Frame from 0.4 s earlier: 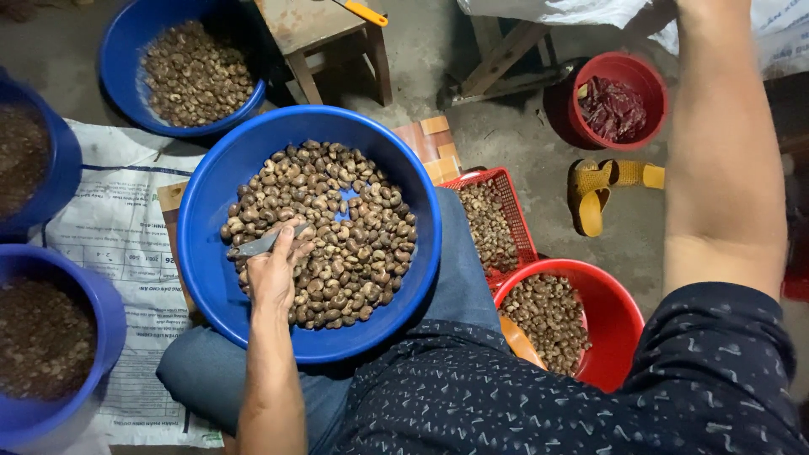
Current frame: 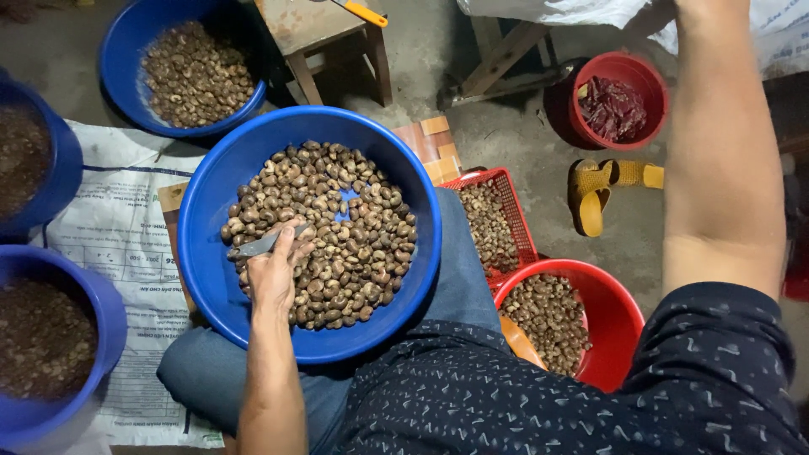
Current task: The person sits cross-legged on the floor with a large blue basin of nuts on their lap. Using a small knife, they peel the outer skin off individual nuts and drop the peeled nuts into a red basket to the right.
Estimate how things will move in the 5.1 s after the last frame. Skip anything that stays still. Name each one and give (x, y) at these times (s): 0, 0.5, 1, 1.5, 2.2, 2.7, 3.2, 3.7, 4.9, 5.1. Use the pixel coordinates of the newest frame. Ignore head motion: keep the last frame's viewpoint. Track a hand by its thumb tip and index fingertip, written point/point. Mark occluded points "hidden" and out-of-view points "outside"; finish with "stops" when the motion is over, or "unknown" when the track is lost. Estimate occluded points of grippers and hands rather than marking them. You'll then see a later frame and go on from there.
left hand: (289, 228)/(293, 223) (289, 229)/(293, 224) (290, 227)/(292, 217) (292, 216)/(294, 211) (295, 216)/(297, 209) (291, 218)/(295, 210) (292, 217)/(296, 209) (293, 218)/(297, 210) (297, 219)/(300, 211) (302, 218)/(305, 210)

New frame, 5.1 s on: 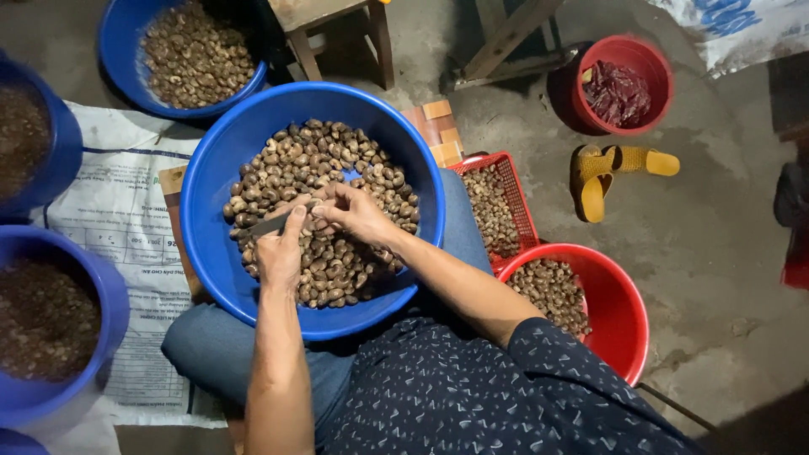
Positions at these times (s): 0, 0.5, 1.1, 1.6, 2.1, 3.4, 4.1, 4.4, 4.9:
small knife: (272, 224) (275, 221) (263, 216) (259, 213) (251, 208) (263, 223) stops
left hand: (305, 207)/(307, 199) (303, 210)/(307, 203) (285, 200)/(291, 191) (283, 195)/(288, 185) (274, 192)/(283, 180) (286, 205)/(294, 196) (293, 206)/(299, 198) stops
right hand: (319, 211)/(318, 197) (322, 209)/(319, 195) (499, 176)/(499, 167) (543, 247)/(556, 233) (349, 150)/(334, 134) (317, 203)/(313, 193) stops

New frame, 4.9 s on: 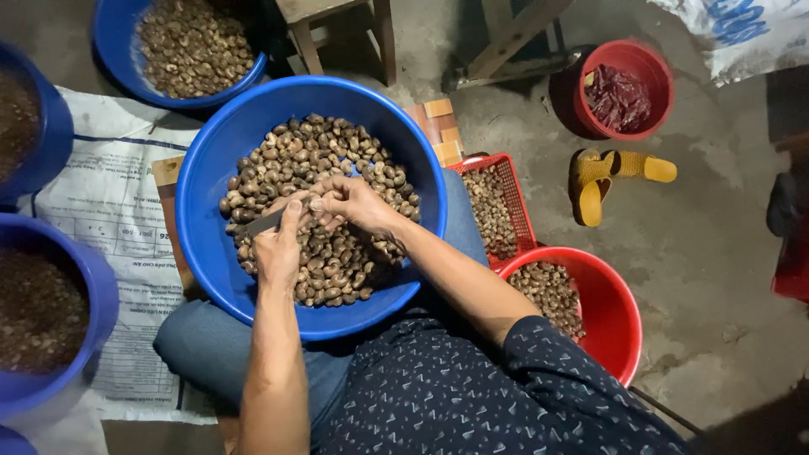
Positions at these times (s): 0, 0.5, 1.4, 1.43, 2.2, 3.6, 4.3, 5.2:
small knife: (265, 222) (267, 222) (265, 222) (265, 222) (265, 220) (277, 216) (288, 219) (268, 223)
left hand: (295, 203)/(302, 196) (296, 205)/(302, 199) (292, 202)/(299, 195) (292, 202)/(299, 195) (292, 201)/(296, 193) (300, 203)/(304, 198) (312, 207)/(314, 204) (287, 204)/(291, 198)
right hand: (316, 203)/(315, 190) (317, 205)/(316, 189) (317, 207)/(315, 192) (316, 206)/(314, 190) (315, 196)/(311, 188) (495, 191)/(490, 180) (370, 172)/(364, 162) (311, 197)/(312, 192)

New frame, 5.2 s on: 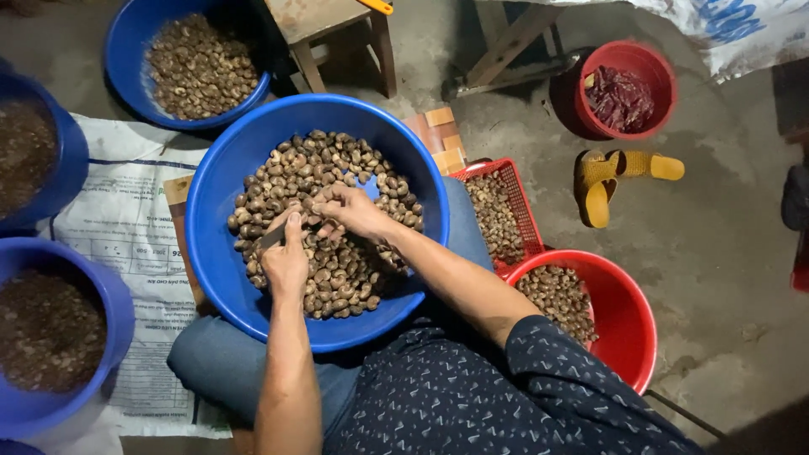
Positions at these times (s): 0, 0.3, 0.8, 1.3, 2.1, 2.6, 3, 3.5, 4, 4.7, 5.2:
right hand: (316, 208)/(317, 203) (315, 207)/(317, 204) (318, 211)/(312, 202) (317, 216)/(309, 205) (319, 215)/(312, 200) (315, 225)/(313, 203) (316, 222)/(310, 202) (323, 209)/(310, 209) (321, 207)/(308, 200) (398, 188)/(392, 177) (544, 255)/(549, 260)

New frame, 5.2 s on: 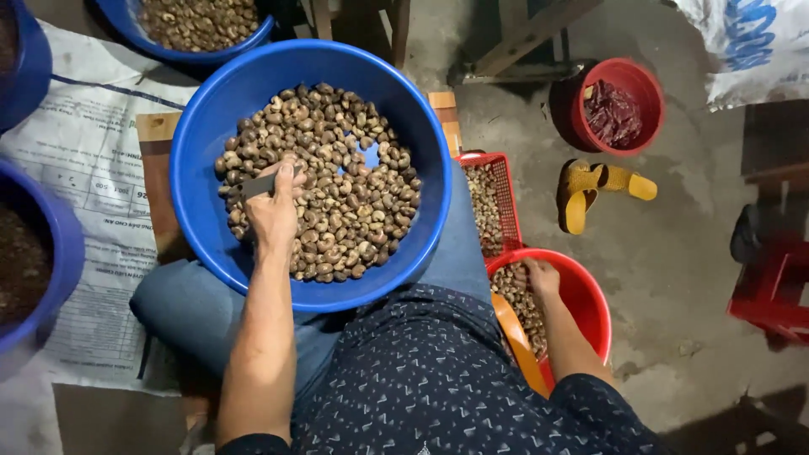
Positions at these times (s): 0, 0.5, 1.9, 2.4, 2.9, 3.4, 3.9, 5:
small knife: (260, 185) (257, 188) (243, 196) (256, 200) stops
brown nut: hidden hidden (311, 151) (306, 173) stops
left hand: (285, 168)/(291, 162) (282, 169)/(287, 162) (264, 172)/(266, 161) (285, 179)/(292, 170) stops
right hand: (520, 255)/(523, 261) (519, 194)/(527, 181) (309, 157)/(318, 147) (313, 179)/(312, 165) (316, 176)/(316, 158) (311, 178)/(313, 167) stops

